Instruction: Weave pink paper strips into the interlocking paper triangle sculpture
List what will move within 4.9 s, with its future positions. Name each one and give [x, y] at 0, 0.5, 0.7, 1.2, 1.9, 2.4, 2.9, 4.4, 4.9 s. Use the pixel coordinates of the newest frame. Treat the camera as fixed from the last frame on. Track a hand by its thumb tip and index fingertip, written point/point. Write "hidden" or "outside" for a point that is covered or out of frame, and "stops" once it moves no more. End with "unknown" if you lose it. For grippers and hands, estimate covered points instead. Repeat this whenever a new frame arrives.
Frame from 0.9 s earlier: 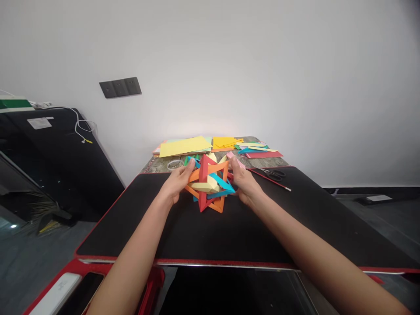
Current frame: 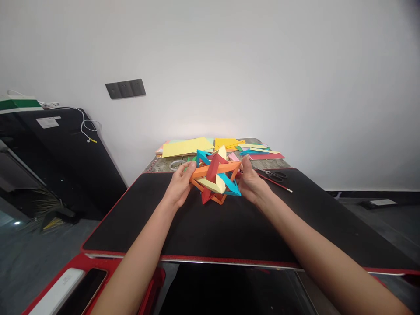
multicolored interlocking paper triangle sculpture: [215, 176] [215, 174] [216, 174] [216, 174] [216, 171] [217, 170] [213, 166] [212, 171] [214, 171]
left hand: [198, 161]/[198, 165] [198, 161]/[199, 167] [197, 160]/[200, 170] [197, 160]/[202, 170] [191, 159]/[199, 163] [197, 167]/[201, 167] [187, 158]/[193, 160] [187, 157]/[202, 159] [191, 158]/[202, 161]
right hand: [241, 151]/[226, 159] [235, 155]/[224, 164] [235, 155]/[224, 165] [236, 155]/[224, 165] [233, 159]/[225, 162] [234, 158]/[226, 159] [241, 151]/[219, 160] unknown

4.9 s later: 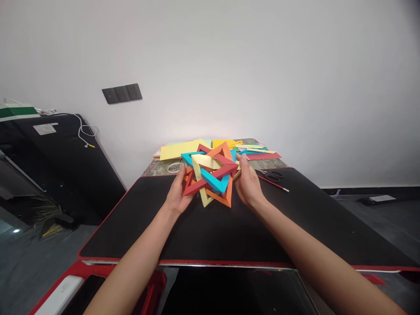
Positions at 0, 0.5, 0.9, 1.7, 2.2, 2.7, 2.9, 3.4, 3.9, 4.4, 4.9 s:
multicolored interlocking paper triangle sculpture: [210, 173] [210, 176] [211, 183] [203, 179] [197, 176] [196, 174] [197, 175] [197, 173] [200, 179] [202, 166] [202, 169]
left hand: [186, 161]/[198, 164] [186, 163]/[188, 161] [199, 184]/[203, 173] [189, 178]/[190, 174] [186, 174]/[187, 173] [186, 173]/[186, 173] [186, 173]/[185, 175] [183, 172]/[184, 169] [190, 189]/[187, 180] [198, 184]/[191, 169] [197, 190]/[183, 164]

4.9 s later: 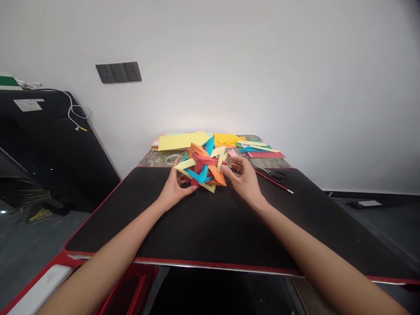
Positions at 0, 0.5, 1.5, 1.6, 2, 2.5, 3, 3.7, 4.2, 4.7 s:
multicolored interlocking paper triangle sculpture: [204, 164] [204, 163] [211, 160] [211, 160] [212, 156] [211, 158] [210, 160] [207, 158] stops
left hand: [198, 185]/[183, 156] [197, 181]/[181, 155] [188, 176]/[180, 154] [187, 176]/[179, 154] [187, 176]/[179, 155] [187, 177]/[183, 157] [188, 180]/[189, 162] [192, 183]/[197, 169] [191, 182]/[194, 166] [192, 182]/[197, 172]
right hand: [221, 167]/[226, 159] [219, 167]/[219, 170] [230, 164]/[225, 167] [230, 164]/[225, 167] [231, 162]/[226, 164] [230, 162]/[225, 163] [226, 163]/[222, 163] [224, 165]/[224, 167] stops

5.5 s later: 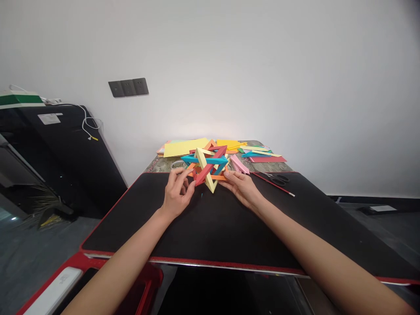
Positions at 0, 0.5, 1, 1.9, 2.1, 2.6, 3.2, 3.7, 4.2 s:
left hand: [194, 183]/[197, 173] [195, 184]/[199, 171] [200, 186]/[202, 170] [199, 186]/[199, 180] [198, 186]/[198, 178] [198, 186]/[199, 171] [197, 186]/[199, 169] [197, 186]/[196, 164] [197, 186]/[196, 164]

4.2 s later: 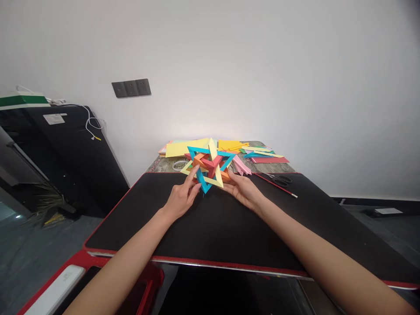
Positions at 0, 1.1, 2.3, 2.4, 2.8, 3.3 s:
multicolored interlocking paper triangle sculpture: [208, 164] [210, 163] [208, 165] [208, 165] [201, 166] [195, 172]
left hand: [199, 186]/[198, 164] [199, 186]/[199, 166] [203, 192]/[207, 174] [205, 195]/[210, 181] [189, 172]/[176, 155] [185, 178]/[181, 162]
right hand: [227, 171]/[220, 172] [227, 171]/[221, 170] [226, 172]/[220, 174] [226, 172]/[220, 174] [220, 180]/[219, 177] [232, 169]/[226, 166]

